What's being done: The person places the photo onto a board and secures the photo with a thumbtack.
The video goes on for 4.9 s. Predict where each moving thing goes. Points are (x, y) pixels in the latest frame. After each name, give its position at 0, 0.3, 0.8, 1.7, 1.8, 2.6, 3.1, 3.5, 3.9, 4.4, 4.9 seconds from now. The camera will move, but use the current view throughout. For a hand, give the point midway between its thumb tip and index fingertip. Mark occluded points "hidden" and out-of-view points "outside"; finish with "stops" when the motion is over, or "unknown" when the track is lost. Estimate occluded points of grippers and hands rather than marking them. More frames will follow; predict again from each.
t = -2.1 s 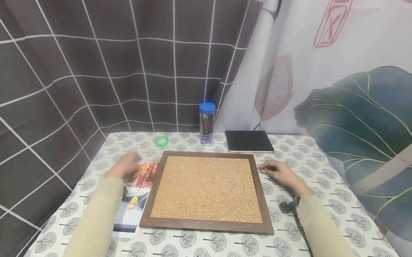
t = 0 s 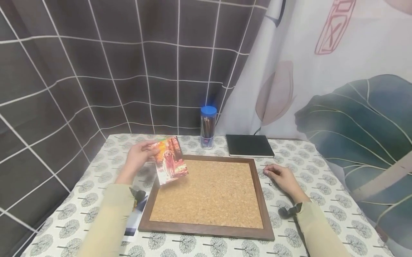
dog photo with autumn leaves: (170, 161) (178, 168) (183, 182) (185, 188) stops
small metal thumbtack: (264, 170) (264, 171) (244, 160) (186, 166) (187, 169) stops
left hand: (159, 146) (169, 153) (178, 166) (181, 172) stops
right hand: (268, 172) (268, 172) (248, 161) (189, 167) (188, 169) stops

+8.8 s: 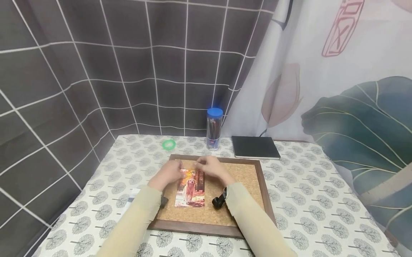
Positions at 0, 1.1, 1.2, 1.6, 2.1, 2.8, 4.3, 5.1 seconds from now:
white-bordered photo of a yellow figure: (130, 200) (130, 200) (130, 200) (130, 200) (135, 211) (138, 206) (137, 202) (137, 195)
left hand: (186, 174) (163, 170) (160, 173) (145, 190) (139, 195) (140, 194) (138, 188) (132, 179)
right hand: (197, 166) (260, 163) (265, 165) (278, 179) (280, 185) (280, 181) stops

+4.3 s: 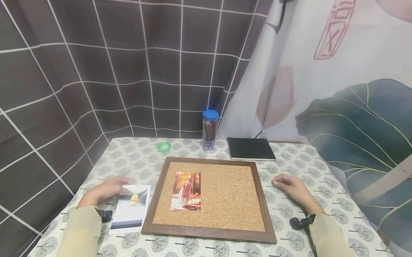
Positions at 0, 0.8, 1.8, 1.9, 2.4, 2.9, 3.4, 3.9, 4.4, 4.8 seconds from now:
white-bordered photo of a yellow figure: (131, 208) (130, 198) (153, 186) (160, 185) (207, 180) (222, 187) (219, 189) stops
left hand: (133, 192) (127, 182) (149, 167) (157, 166) (199, 162) (216, 171) (214, 173) (211, 175) stops

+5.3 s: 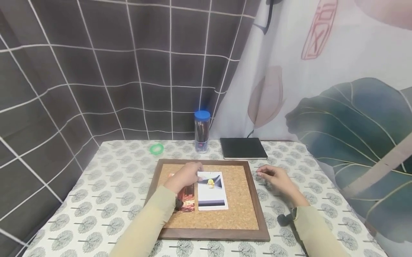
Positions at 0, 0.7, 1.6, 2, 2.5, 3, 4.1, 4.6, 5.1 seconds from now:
small metal thumbtack: (257, 173) (225, 164) (211, 175) stops
right hand: (261, 174) (228, 165) (213, 175) stops

